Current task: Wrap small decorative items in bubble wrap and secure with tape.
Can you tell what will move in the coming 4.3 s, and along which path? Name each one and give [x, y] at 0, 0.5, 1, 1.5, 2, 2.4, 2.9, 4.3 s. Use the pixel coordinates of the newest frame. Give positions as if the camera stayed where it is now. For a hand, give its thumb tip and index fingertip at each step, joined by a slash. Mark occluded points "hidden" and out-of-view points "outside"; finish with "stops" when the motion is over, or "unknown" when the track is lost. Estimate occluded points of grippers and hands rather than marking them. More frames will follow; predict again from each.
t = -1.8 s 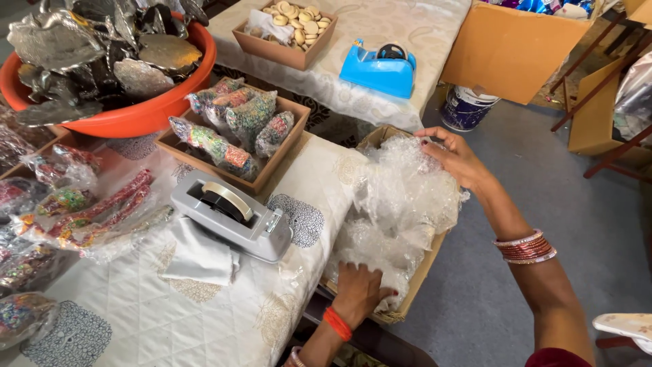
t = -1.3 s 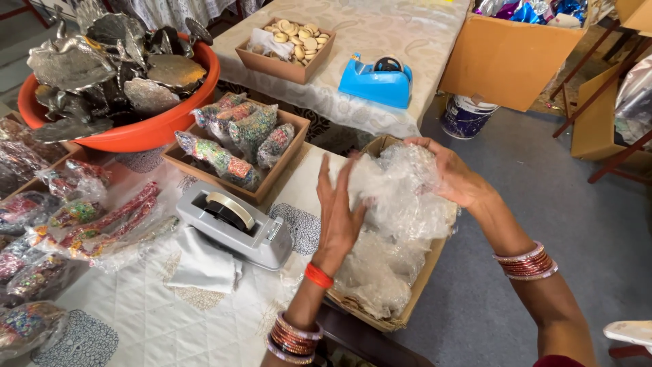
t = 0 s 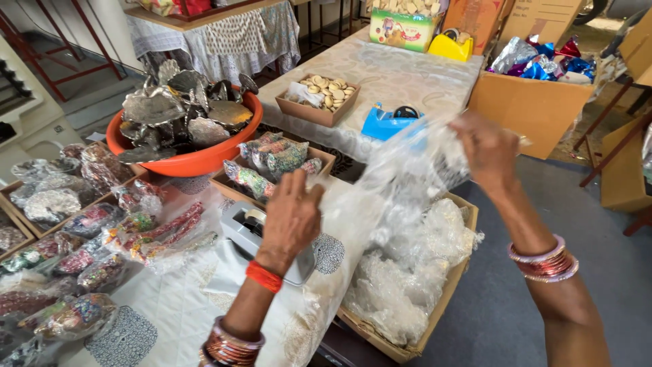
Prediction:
clear bubble wrap sheet: [402, 178] [433, 154] [411, 175] [408, 208] [385, 208] [300, 209] [104, 294] outside
left hand: [307, 205]/[321, 182] [371, 258]/[385, 227] [398, 238]/[396, 223] [376, 202]/[377, 183] [387, 244]/[339, 181] [235, 174]/[243, 148] [2, 252]/outside outside
right hand: [457, 127]/[455, 124] [467, 116]/[461, 117] [450, 134]/[442, 148] [427, 170]/[420, 186] [400, 189]/[391, 201] [369, 219]/[373, 228] [352, 212]/[341, 202] outside

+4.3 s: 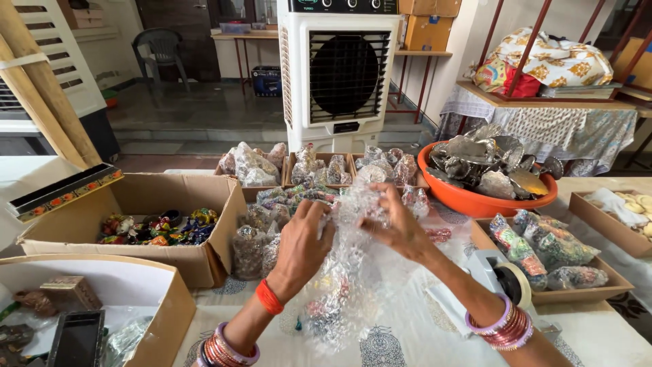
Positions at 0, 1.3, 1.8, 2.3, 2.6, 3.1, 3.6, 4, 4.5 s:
clear bubble wrap sheet: [344, 260] [375, 312] [400, 315] [403, 324] [380, 339] [375, 339] [374, 333] [359, 305] [355, 245]
left hand: [331, 222]/[326, 213] [376, 268]/[372, 259] [368, 274]/[377, 268] [376, 283]/[376, 286] [353, 284]/[350, 266] [375, 290]/[376, 278] [386, 277]/[389, 275] [331, 230]/[336, 229] [300, 224]/[292, 227]
right hand: [365, 221]/[376, 186] [385, 259]/[382, 244] [397, 254]/[393, 257] [418, 248]/[414, 251] [485, 293]/[480, 290] outside [516, 357]/[512, 326] [403, 296]/[399, 283] [411, 204]/[412, 193]

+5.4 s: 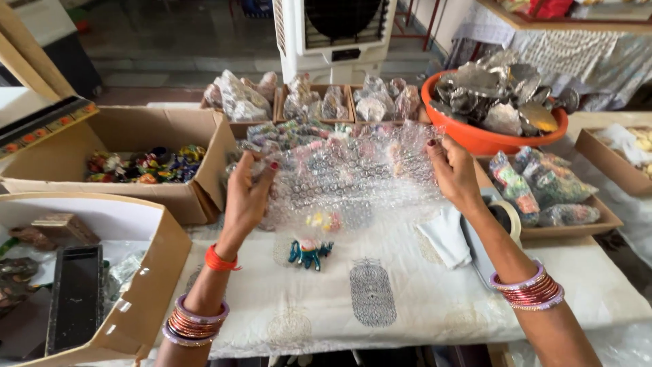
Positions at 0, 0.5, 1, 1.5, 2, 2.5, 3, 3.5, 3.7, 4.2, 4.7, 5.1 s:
clear bubble wrap sheet: [351, 178] [329, 225] [307, 240] [287, 249] [296, 245] [331, 223] [367, 222] [370, 231] [369, 225] [363, 227] [377, 238] [377, 237]
white, yellow and red elephant figurine: [323, 221] [323, 221] [340, 228] [378, 215] [383, 222] [383, 222] [382, 225] [384, 211] stops
teal elephant figurine: [310, 253] [310, 253] [310, 253] [310, 253] [321, 259] [242, 279] stops
left hand: [275, 169]/[271, 161] [266, 208]/[263, 201] [303, 183]/[314, 172] [298, 195]/[301, 206] [318, 195]/[325, 198] [336, 180]/[339, 194] [370, 181]/[373, 187] [387, 199]/[380, 211] [388, 200]/[389, 202] [350, 187]/[348, 167] [384, 232]/[381, 219] [369, 247]/[382, 218]
right hand: [428, 143]/[430, 153] [390, 191]/[382, 200] [340, 237]/[340, 211] [371, 223]/[386, 201] [355, 237]/[369, 207] [372, 224]/[380, 199] [378, 220]/[383, 198] [425, 212]/[401, 196] [434, 234]/[422, 207] [408, 219]/[403, 218] [409, 225]/[404, 225] [411, 230]/[406, 226]

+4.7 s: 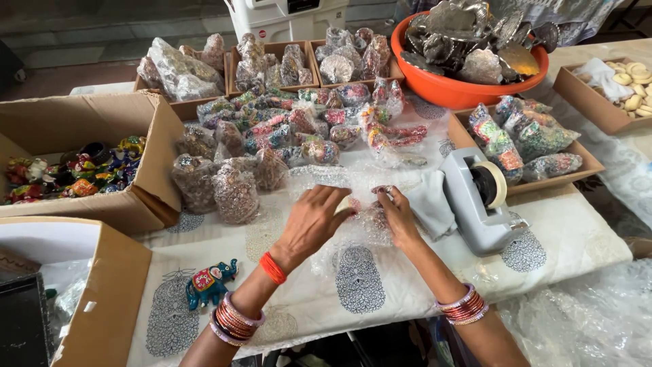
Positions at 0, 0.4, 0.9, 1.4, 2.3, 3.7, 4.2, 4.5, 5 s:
clear bubble wrap sheet: [346, 214] [346, 210] [349, 209] [350, 227] [345, 232] [350, 234] [360, 236] [361, 230] [354, 230]
white, yellow and red elephant figurine: [352, 207] [352, 207] [367, 211] [384, 221] [370, 203] hidden hidden hidden [389, 193]
left hand: [352, 210]/[347, 195] [339, 223]/[349, 190] [340, 209]/[352, 198] [329, 227]/[342, 200] [332, 206]/[325, 197] [350, 219]/[339, 221] [348, 219]/[363, 218] [359, 236]/[368, 218] [349, 226]/[325, 191]
right hand: [379, 192]/[374, 193] [381, 196]/[376, 193] [382, 202]/[381, 194] [418, 195]/[394, 183] [368, 219]/[366, 203] [379, 217]/[378, 200] stops

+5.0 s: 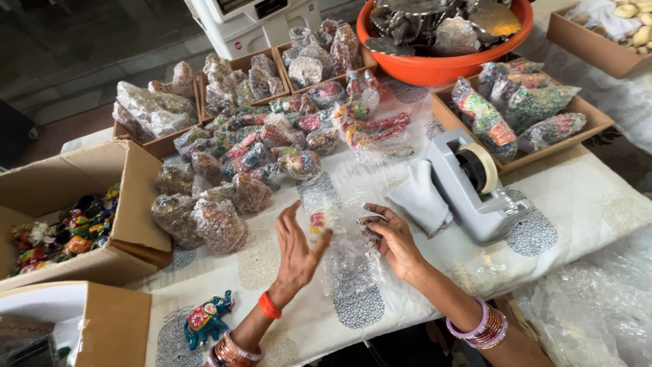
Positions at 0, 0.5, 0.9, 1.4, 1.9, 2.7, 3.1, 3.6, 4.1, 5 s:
clear bubble wrap sheet: [341, 240] [331, 231] [320, 211] [321, 233] [315, 232] [289, 221] [281, 226] [286, 230] [312, 234] [300, 236]
white, yellow and red elephant figurine: [319, 224] [321, 221] [316, 215] [320, 225] [317, 234] [308, 211] [304, 220] [303, 220] [313, 230] [293, 228]
left hand: [333, 238]/[304, 205] [338, 242]/[309, 199] [316, 232]/[306, 196] [324, 259]/[323, 208] [318, 252]/[313, 200] [289, 278]/[248, 215] [278, 225]/[272, 198] [277, 234]/[270, 216] [332, 262]/[305, 221] [314, 248]/[306, 220]
right hand: [370, 224]/[366, 207] [350, 230]/[342, 210] [337, 237]/[332, 212] [332, 237]/[320, 231] [323, 264]/[303, 201] [320, 233]/[317, 200] [311, 240]/[311, 206] [307, 234]/[305, 204] [323, 234]/[311, 203] [315, 247]/[300, 203]

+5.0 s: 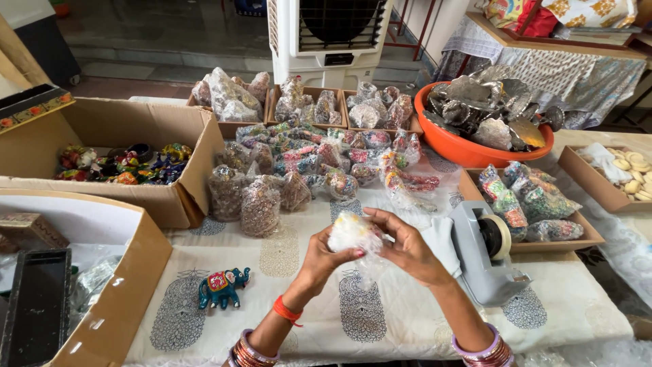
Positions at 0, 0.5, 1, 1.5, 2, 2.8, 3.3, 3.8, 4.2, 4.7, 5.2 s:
clear bubble wrap sheet: [354, 240] [356, 212] [354, 210] [357, 210] [359, 210] [361, 218] [358, 218] [351, 215] [353, 212] [351, 214] [364, 226]
white, yellow and red elephant figurine: [350, 231] [347, 206] [340, 206] [341, 210] [339, 211] [349, 218] [355, 217] [346, 213] [348, 210] [347, 212] [363, 226]
left hand: [362, 254]/[358, 230] [357, 216]/[356, 204] [349, 213]/[349, 202] [348, 216]/[352, 204] [343, 220]/[347, 202] [366, 232]/[354, 205] [367, 233]/[343, 193] [365, 231]/[354, 201] [377, 240]/[359, 201] [364, 228]/[363, 200] [372, 247]/[355, 206]
right hand: [371, 250]/[366, 212] [361, 262]/[401, 191] [407, 211]/[407, 208] [391, 226]/[393, 223] [374, 258]/[409, 197] [389, 221]/[393, 208] [380, 226]/[380, 220] [374, 239]/[372, 208] [359, 248]/[384, 201] [386, 226]/[386, 199] [380, 237]/[375, 217]

